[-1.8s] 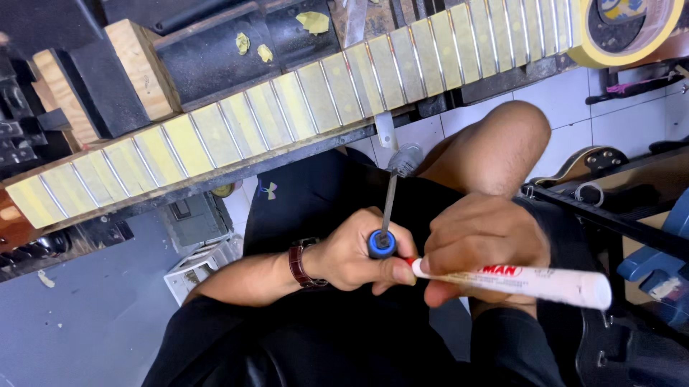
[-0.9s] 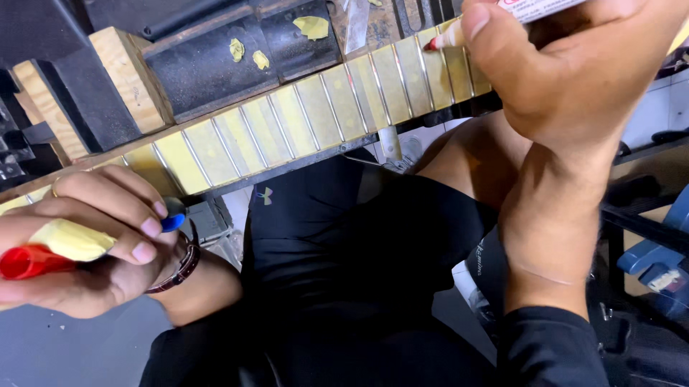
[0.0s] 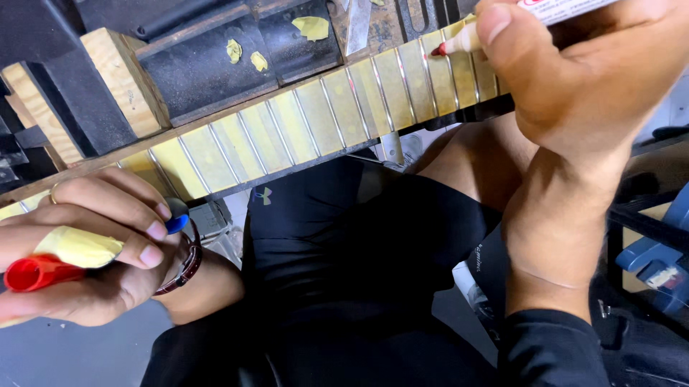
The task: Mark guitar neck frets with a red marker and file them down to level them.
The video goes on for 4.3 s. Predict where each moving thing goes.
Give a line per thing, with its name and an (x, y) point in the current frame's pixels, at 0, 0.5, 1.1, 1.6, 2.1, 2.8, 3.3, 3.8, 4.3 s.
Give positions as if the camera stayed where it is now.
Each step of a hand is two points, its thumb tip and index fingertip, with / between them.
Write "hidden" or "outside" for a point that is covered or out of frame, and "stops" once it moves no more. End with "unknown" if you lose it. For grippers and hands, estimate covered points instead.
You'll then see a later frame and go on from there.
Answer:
white Snowman marker with red tip: (554, 9) (545, 21) (537, 15) (537, 25) (538, 31) (540, 19) (555, 25) (519, 28) (518, 31)
left hand: (6, 313)/(141, 266) outside/(140, 266) (2, 316)/(139, 268) (12, 314)/(142, 268) outside/(145, 269) (3, 321)/(140, 268) outside/(131, 269) outside/(135, 268) (25, 314)/(145, 267)
right hand: outside/(513, 15) (460, 19)/(461, 26) (448, 14)/(457, 14) (451, 22)/(455, 29) (454, 28)/(460, 35) (454, 18)/(464, 16) (468, 27)/(475, 21) (426, 27)/(438, 34) (426, 30)/(439, 33)

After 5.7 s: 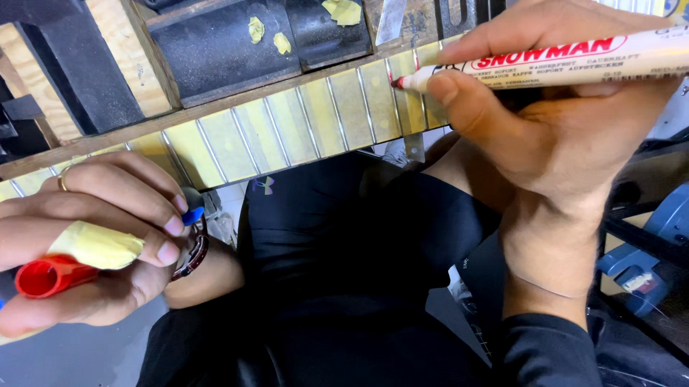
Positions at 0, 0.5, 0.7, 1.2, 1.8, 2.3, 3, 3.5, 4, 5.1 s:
white Snowman marker with red tip: (544, 65) (544, 62) (579, 71) (469, 227) (352, 248) (388, 210) (235, 2) stops
red marker cap: (53, 275) (53, 275) (67, 272) (261, 230) (280, 262) (350, 157) (335, 8) stops
metal file with black and blue handle: (193, 213) (194, 212) (1, 299) (171, 273) (222, 296) (199, 287) (171, 299) (414, 240) (430, 228) (411, 208)
left hand: (13, 330)/(157, 264) (14, 326)/(158, 264) (22, 331)/(159, 261) (272, 277)/(245, 229) (269, 306)/(259, 286) (229, 311)/(257, 270) (177, 338)/(258, 252) (303, 316)/(314, 260) (333, 155)/(306, 98) (315, 107)/(366, 114)
right hand: (431, 54)/(456, 50) (431, 56)/(455, 53) (492, 69)/(511, 42) (405, 257)/(403, 199) (278, 294)/(282, 263) (384, 226)/(375, 165) (269, 302)/(281, 259) (385, 294)/(402, 242) (421, 274)/(447, 214) (409, 250)/(428, 198)

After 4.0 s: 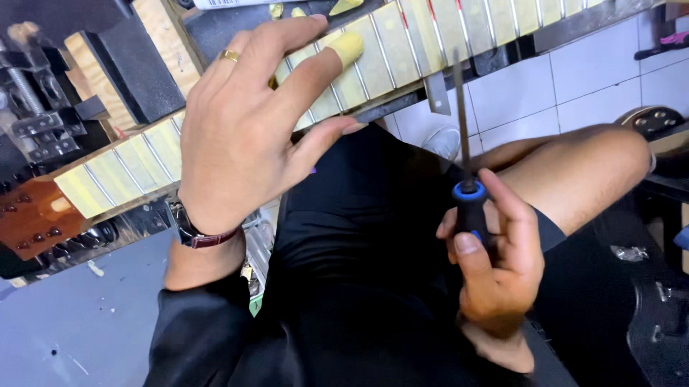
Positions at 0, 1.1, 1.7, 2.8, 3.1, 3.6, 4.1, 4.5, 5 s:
metal file with black and blue handle: (468, 188) (445, 163) (436, 138) (451, 188) (438, 152) (448, 178) (429, 116) (439, 151) (438, 118)
left hand: (363, 115)/(332, 62) (342, 75)/(391, 73) (353, 82)/(400, 75) (337, 81)/(390, 69) (342, 78)/(387, 69) (342, 81)/(393, 65) (346, 80)/(392, 69) (346, 78)/(400, 71) (367, 85)/(398, 77)
right hand: (463, 233)/(485, 173) (447, 204)/(462, 151) (444, 185)/(456, 136) (451, 218)/(461, 179) (441, 188)/(451, 144) (445, 208)/(457, 169) (436, 166)/(444, 117) (445, 188)/(456, 142) (444, 169)/(455, 116)

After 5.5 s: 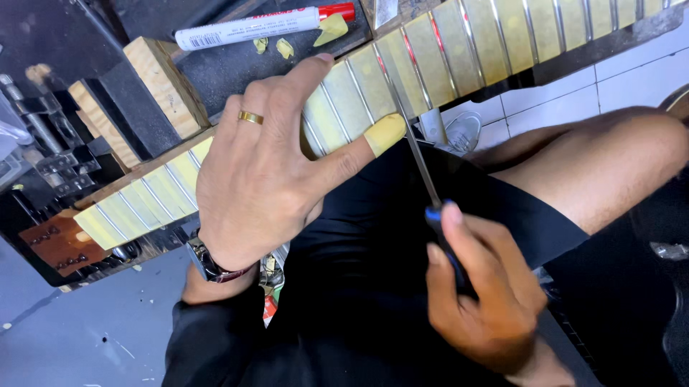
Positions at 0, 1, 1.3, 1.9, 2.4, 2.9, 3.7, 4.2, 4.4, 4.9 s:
metal file with black and blue handle: (438, 209) (434, 188) (412, 139) (448, 219) (450, 214) (459, 194) (423, 152) (417, 142) (449, 230) (454, 214)
left hand: (329, 117)/(383, 114) (329, 120)/(374, 110) (322, 117)/(373, 108) (341, 123)/(381, 115) (340, 118)/(386, 112) (355, 129)/(380, 120) (320, 117)/(379, 116) (346, 123)/(379, 120) (347, 123)/(380, 120) (351, 133)/(369, 120)
right hand: (437, 241)/(448, 209) (437, 222)/(450, 177) (431, 194)/(437, 133) (448, 254)/(463, 207) (450, 257)/(468, 211) (460, 238)/(482, 188) (444, 211)/(449, 157) (440, 205)/(442, 150) (455, 263)/(464, 218) (457, 254)/(485, 215)

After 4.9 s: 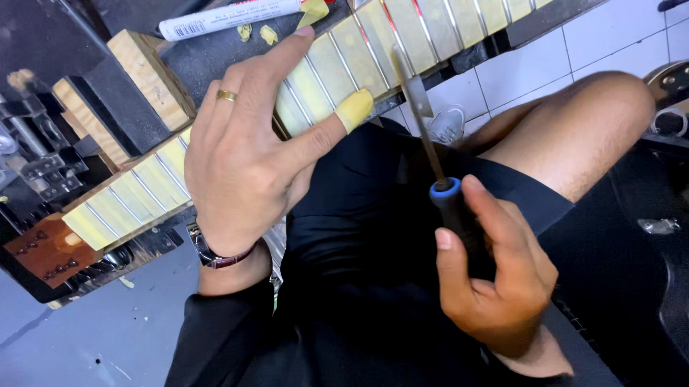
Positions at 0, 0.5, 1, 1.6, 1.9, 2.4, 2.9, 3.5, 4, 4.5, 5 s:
metal file with black and blue handle: (444, 186) (415, 157) (401, 125) (420, 166) (433, 203) (424, 178) (391, 111) (401, 128) (423, 175) (409, 156) (415, 173)
left hand: (337, 110)/(354, 97) (310, 100)/(369, 89) (321, 107)/(369, 89) (320, 112)/(372, 92) (333, 109)/(368, 90) (317, 104)/(349, 97) (313, 101)/(350, 86) (326, 111)/(349, 104) (322, 119)/(355, 106) (326, 113)/(343, 108) (325, 98)/(340, 97)
right hand: (450, 225)/(473, 183) (429, 200)/(410, 168) (419, 175)/(410, 141) (427, 202)/(422, 171) (434, 225)/(430, 197) (437, 212)/(429, 180) (407, 176)/(398, 124) (420, 189)/(400, 138) (429, 211)/(441, 174) (412, 195)/(428, 154) (419, 215)/(436, 174)

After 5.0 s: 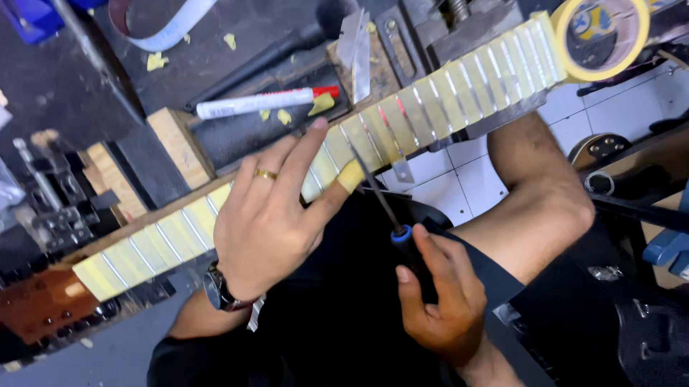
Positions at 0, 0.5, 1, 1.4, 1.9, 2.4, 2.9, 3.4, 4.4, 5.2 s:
metal file with black and blue handle: (401, 232) (411, 232) (420, 232) (418, 248) (404, 228) (414, 235) (409, 226) (412, 230) (436, 233) (399, 200)
left hand: (332, 174)/(344, 175) (328, 173)/(354, 170) (337, 175)/(356, 174) (334, 175)/(360, 171) (324, 167)/(367, 158) (329, 168)/(364, 163) (327, 166)/(367, 160) (324, 165)/(367, 158) (333, 170)/(353, 163) (326, 164)/(365, 158)
right hand: (405, 267)/(418, 233) (415, 262)/(417, 241) (423, 267)/(425, 241) (420, 278)/(423, 249) (411, 259)/(415, 225) (418, 268)/(421, 242) (415, 255)/(418, 223) (418, 258)/(419, 225) (439, 268)/(449, 235) (408, 233)/(403, 208)

